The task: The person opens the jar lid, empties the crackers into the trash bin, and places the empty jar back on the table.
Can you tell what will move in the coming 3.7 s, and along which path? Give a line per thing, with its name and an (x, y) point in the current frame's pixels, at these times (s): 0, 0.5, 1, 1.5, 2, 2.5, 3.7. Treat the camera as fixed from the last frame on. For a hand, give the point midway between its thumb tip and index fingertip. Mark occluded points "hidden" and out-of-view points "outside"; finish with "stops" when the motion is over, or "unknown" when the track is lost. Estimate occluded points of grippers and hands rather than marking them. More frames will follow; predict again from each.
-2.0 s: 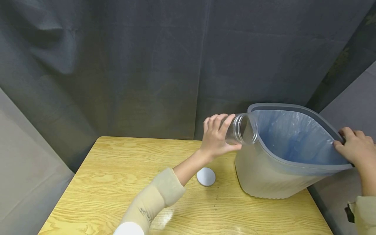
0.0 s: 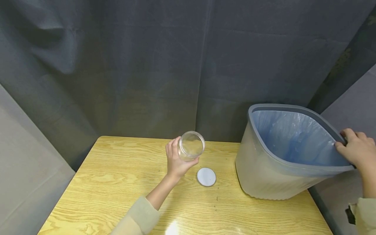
clear plastic jar: (190, 147) (183, 153) (176, 161) (173, 163) (172, 168) (173, 172) hidden
left hand: (196, 147) (189, 153) (183, 160) (180, 163) (179, 167) (179, 171) unknown

